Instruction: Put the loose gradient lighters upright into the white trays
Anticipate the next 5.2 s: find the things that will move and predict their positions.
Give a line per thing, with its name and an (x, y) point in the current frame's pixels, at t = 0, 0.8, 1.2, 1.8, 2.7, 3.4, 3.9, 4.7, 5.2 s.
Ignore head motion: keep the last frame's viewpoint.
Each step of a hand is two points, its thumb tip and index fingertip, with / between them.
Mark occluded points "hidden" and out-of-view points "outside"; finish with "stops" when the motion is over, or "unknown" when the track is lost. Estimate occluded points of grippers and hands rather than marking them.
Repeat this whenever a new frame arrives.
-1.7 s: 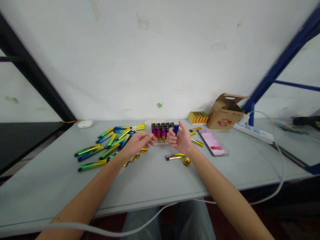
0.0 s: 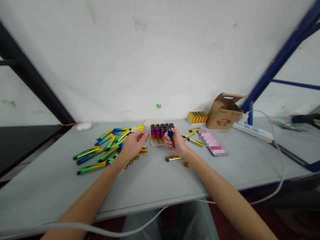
blue-gold gradient lighter: (170, 136) (166, 135) (162, 135) (158, 137) (157, 134) stops
left hand: (150, 134)/(150, 137) (149, 134)/(149, 137) (148, 135)/(149, 138) (148, 136)/(150, 139) (139, 134)/(141, 136) (128, 140)/(136, 135) (138, 140)/(143, 141) (140, 140)/(143, 139) (138, 139)/(145, 138)
right hand: (169, 130)/(169, 138) (165, 131)/(162, 133) (161, 136)/(159, 132) (159, 139)/(158, 136) (163, 136)/(161, 129) (166, 134)/(165, 128) stops

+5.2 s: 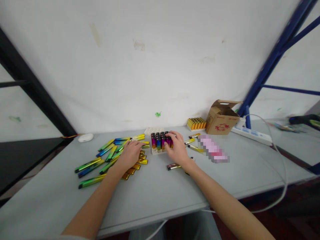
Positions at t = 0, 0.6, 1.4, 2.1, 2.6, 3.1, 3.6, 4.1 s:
blue-gold gradient lighter: (143, 145) (152, 147) (167, 142) (174, 141) (171, 144) (171, 144) (169, 145) (168, 146)
left hand: (139, 148)/(146, 146) (154, 148)/(151, 144) (147, 140)/(148, 139) (149, 142)/(151, 146) (150, 143)/(152, 148) stops
right hand: (166, 143)/(165, 136) (160, 149)/(156, 143) (164, 148)/(162, 141) (176, 131)/(178, 146) (170, 135)/(174, 149) (169, 137)/(171, 147) (167, 139)/(168, 148) (166, 140)/(167, 149)

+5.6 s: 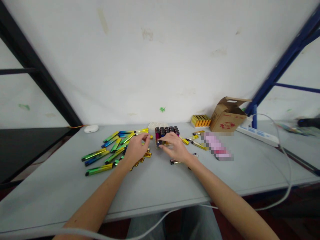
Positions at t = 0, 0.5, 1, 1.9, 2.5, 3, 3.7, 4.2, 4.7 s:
blue-gold gradient lighter: (163, 143) (157, 141) (159, 139) stops
left hand: (150, 137)/(151, 137) (149, 138)/(150, 138) (155, 144)/(154, 140) (157, 146)/(155, 144) (154, 145)/(154, 144) (154, 144)/(154, 145) stops
right hand: (160, 146)/(157, 142) (158, 141)/(156, 138) (159, 140)/(157, 136) (174, 148)/(172, 133) (170, 146)/(171, 134) (170, 147)/(171, 134) (168, 142)/(168, 134) (179, 131)/(180, 135) (182, 131)/(182, 133)

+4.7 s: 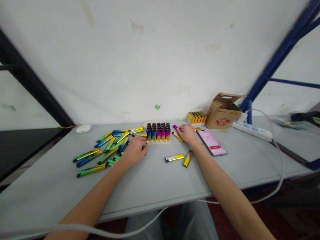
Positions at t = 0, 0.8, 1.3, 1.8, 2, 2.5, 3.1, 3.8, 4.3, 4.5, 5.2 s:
pink-gold gradient lighter: (178, 129) (179, 120) (185, 121) (185, 122) (185, 123) (176, 126) (169, 133) (165, 135) (164, 136) (164, 136) (166, 131)
right hand: (177, 129)/(178, 130) (177, 121)/(179, 120) (181, 118)/(181, 118) (181, 120)/(177, 118) (186, 113)/(179, 119) (177, 115)/(175, 128) (168, 124)/(169, 135) (163, 129)/(164, 136) (163, 129)/(163, 137) (164, 125)/(160, 135) (165, 123)/(158, 130)

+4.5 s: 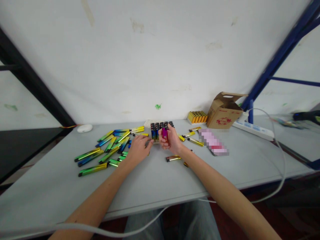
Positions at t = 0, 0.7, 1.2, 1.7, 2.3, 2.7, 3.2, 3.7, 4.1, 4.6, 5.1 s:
pink-gold gradient lighter: (165, 135) (166, 131) (167, 132) (166, 133) (163, 137) (167, 134) (167, 134) (165, 135) (160, 136) (157, 136) (154, 136)
left hand: (153, 140)/(152, 142) (149, 138)/(148, 139) (146, 137)/(146, 137) (134, 132)/(135, 133) (132, 133)/(134, 133) (143, 142)/(144, 139) (143, 143)/(144, 142) (143, 143)/(145, 142) (143, 144)/(146, 142) (143, 144)/(145, 144) (143, 141)/(145, 141)
right hand: (165, 125)/(161, 134) (166, 123)/(159, 129) (164, 130)/(163, 132) (163, 135)/(160, 133) (163, 139)/(160, 133) (166, 136)/(164, 130) (166, 136)/(163, 131) (163, 137)/(161, 132) (160, 137)/(158, 133) (157, 138)/(156, 133) (155, 137)/(155, 133)

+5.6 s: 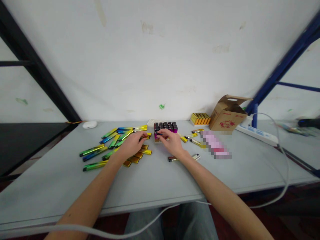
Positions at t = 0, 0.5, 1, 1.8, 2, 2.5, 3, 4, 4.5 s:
blue-gold gradient lighter: (144, 138) (143, 134) (150, 139) (170, 128) (173, 128) (172, 130) (174, 129) (179, 132) (184, 128)
left hand: (146, 138)/(149, 137) (148, 134)/(147, 133) (153, 133)/(152, 128) (150, 129)/(151, 129) (150, 129)/(151, 130) (151, 130)/(151, 131) (152, 132)/(152, 135) (155, 142)/(156, 143) (140, 126)/(144, 132)
right hand: (158, 136)/(156, 133) (162, 135)/(158, 131) (158, 143)/(152, 140) (170, 125)/(169, 125) (173, 123)/(168, 126) (169, 127)/(168, 129) (171, 127)/(170, 127) (181, 120)/(181, 136) (184, 119)/(185, 132)

